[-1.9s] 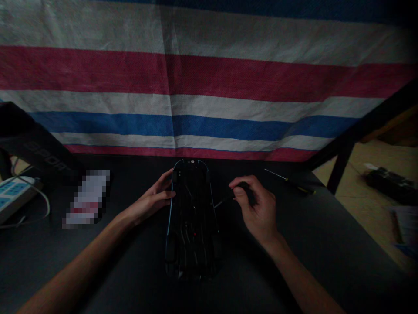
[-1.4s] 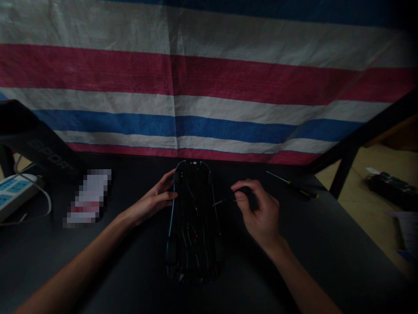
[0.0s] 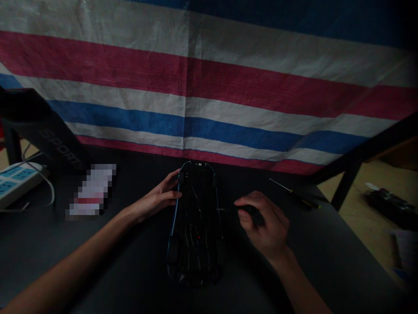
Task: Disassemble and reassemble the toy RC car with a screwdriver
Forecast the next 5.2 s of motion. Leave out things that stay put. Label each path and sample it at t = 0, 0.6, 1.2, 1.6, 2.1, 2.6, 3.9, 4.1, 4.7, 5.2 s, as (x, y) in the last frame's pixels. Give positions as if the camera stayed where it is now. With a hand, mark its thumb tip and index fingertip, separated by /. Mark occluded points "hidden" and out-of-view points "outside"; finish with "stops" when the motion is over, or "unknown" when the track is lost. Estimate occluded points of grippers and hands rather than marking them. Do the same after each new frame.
right hand: (238, 209)/(236, 207) (238, 202)/(235, 198) (241, 199)/(241, 196) (239, 202)/(239, 199) (247, 204)/(236, 193) (241, 202)/(235, 195) (244, 202)/(233, 191) (238, 204)/(232, 198) (243, 203)/(235, 194) (239, 199)/(237, 191)

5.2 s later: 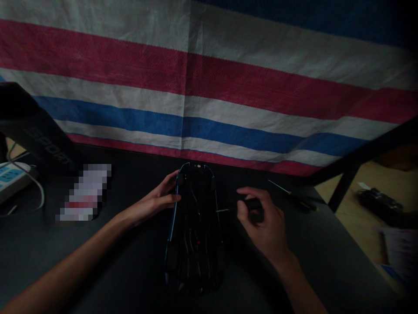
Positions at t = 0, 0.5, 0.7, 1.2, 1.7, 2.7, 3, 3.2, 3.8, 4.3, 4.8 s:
black-handled screwdriver: (239, 208) (242, 211) (241, 209) (241, 209) (242, 206) (237, 197) (274, 188) (258, 202) (256, 207) (214, 208) (214, 194)
right hand: (240, 205)/(238, 196) (237, 205)/(238, 201) (243, 208)/(239, 192) (237, 205)/(237, 198) (238, 204)/(236, 198) (232, 186)/(231, 190) (256, 186)/(257, 185) (250, 206)/(249, 204) (251, 207)/(247, 207) (204, 213)/(201, 211) (185, 212)/(174, 207)

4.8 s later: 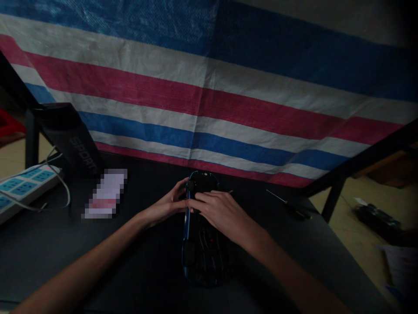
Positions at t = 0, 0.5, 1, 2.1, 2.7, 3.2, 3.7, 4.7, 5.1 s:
black-handled screwdriver: (221, 197) (212, 187) (207, 186) (202, 196) (204, 199) (203, 200) (205, 196) (204, 199) (207, 201)
right hand: (196, 213)/(186, 207) (203, 191)/(197, 190) (196, 189)/(195, 193) (193, 200)/(190, 197) (196, 200)/(188, 197) (191, 201)/(188, 199) (196, 199)/(189, 195) (194, 200)/(190, 197) (197, 202)/(192, 198)

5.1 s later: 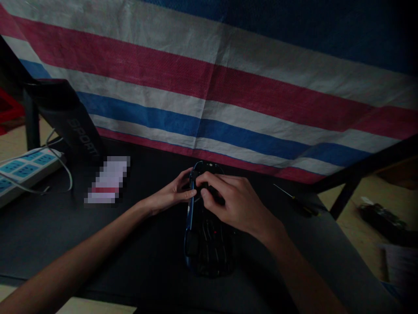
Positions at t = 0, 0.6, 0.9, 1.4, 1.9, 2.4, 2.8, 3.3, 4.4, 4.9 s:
black-handled screwdriver: (212, 191) (209, 190) (208, 189) (206, 190) (207, 189) (214, 189) (214, 188) (247, 194) (233, 210) (233, 210)
left hand: (196, 192)/(196, 168) (196, 194)/(196, 168) (196, 194)/(197, 168) (195, 194)/(197, 168) (195, 194)/(197, 168) (197, 193)/(200, 168) (198, 194)/(198, 168) (194, 193)/(195, 168) (190, 181)/(193, 164) (190, 183)/(192, 165)
right hand: (201, 191)/(196, 187) (199, 190)/(192, 186) (200, 192)/(191, 186) (194, 190)/(193, 185) (196, 188)/(193, 187) (203, 185)/(194, 181) (199, 183)/(198, 185) (243, 176)/(238, 185) unknown

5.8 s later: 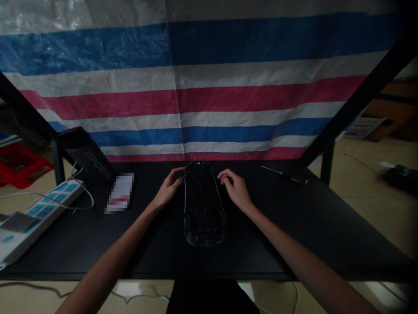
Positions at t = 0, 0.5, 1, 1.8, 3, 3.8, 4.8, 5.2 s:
black-handled screwdriver: hidden hidden hidden hidden (227, 190) (234, 175) (221, 172) (222, 175)
right hand: (223, 179)/(218, 180) (222, 180)/(218, 183) (222, 181)/(219, 183) (227, 181)/(221, 182) (222, 190)/(222, 187) (232, 172)/(231, 174) (217, 169)/(214, 169) (219, 175)/(214, 174)

